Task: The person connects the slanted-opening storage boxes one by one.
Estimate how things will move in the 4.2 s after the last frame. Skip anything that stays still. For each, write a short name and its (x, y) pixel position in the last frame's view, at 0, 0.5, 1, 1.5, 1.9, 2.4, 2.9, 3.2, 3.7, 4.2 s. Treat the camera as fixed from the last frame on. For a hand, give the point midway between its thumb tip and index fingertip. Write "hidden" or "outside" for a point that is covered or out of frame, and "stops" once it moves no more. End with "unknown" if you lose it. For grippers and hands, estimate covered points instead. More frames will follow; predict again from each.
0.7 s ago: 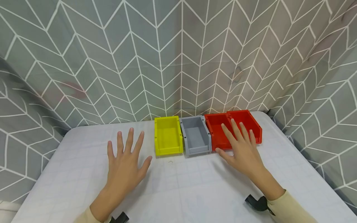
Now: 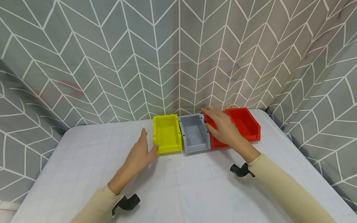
yellow storage box: (167, 134) (168, 135) (168, 136) (165, 137) (158, 144) (154, 162) (153, 183) (153, 188) stops
gray storage box: (194, 133) (194, 133) (195, 136) (196, 136) (197, 137) (202, 150) (205, 170) (201, 175) (194, 178) (191, 178)
left hand: (148, 138) (156, 138) (156, 142) (152, 145) (144, 154) (140, 174) (138, 197) (138, 202) (140, 179) (138, 175)
right hand: (204, 117) (194, 114) (195, 119) (195, 118) (196, 119) (201, 127) (202, 143) (198, 148) (191, 150) (189, 151)

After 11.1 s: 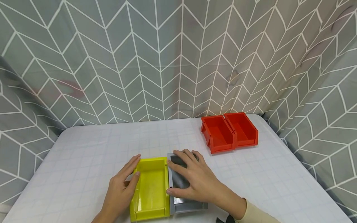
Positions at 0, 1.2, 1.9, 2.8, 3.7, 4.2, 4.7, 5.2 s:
yellow storage box: (151, 188) (150, 189) (149, 189) (136, 184) stops
gray storage box: (187, 183) (186, 185) (185, 186) (172, 180) stops
left hand: (138, 165) (138, 165) (136, 167) (126, 163) (128, 165) stops
right hand: (165, 178) (165, 180) (164, 180) (175, 167) (186, 157) (205, 140) (214, 123) (216, 119)

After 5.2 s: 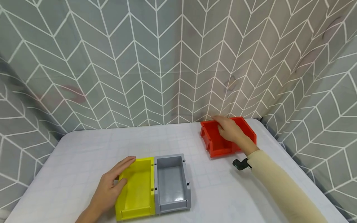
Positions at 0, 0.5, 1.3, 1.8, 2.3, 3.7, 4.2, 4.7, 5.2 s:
red storage box: (218, 138) (220, 142) (219, 145) (219, 143) (220, 143) (212, 161) (211, 166) (207, 170) (204, 172)
right hand: (215, 122) (216, 126) (215, 129) (216, 127) (216, 125) (207, 138) (205, 141) (200, 144) (197, 146)

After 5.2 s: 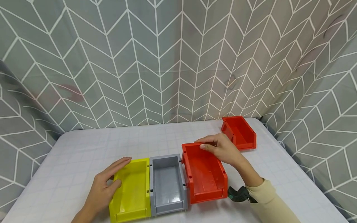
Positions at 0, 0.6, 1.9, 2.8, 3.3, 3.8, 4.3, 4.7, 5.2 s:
right hand: (197, 146) (198, 146) (197, 146) (196, 146) (195, 147) (196, 147) (196, 149) (191, 148) (189, 164)

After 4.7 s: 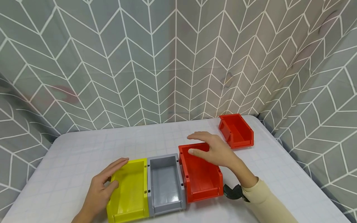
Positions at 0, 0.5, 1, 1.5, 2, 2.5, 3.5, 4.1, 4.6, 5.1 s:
right hand: (188, 147) (186, 163) (180, 162) (178, 165) (178, 167) (177, 168) (180, 166) (180, 168) (180, 170) (180, 171)

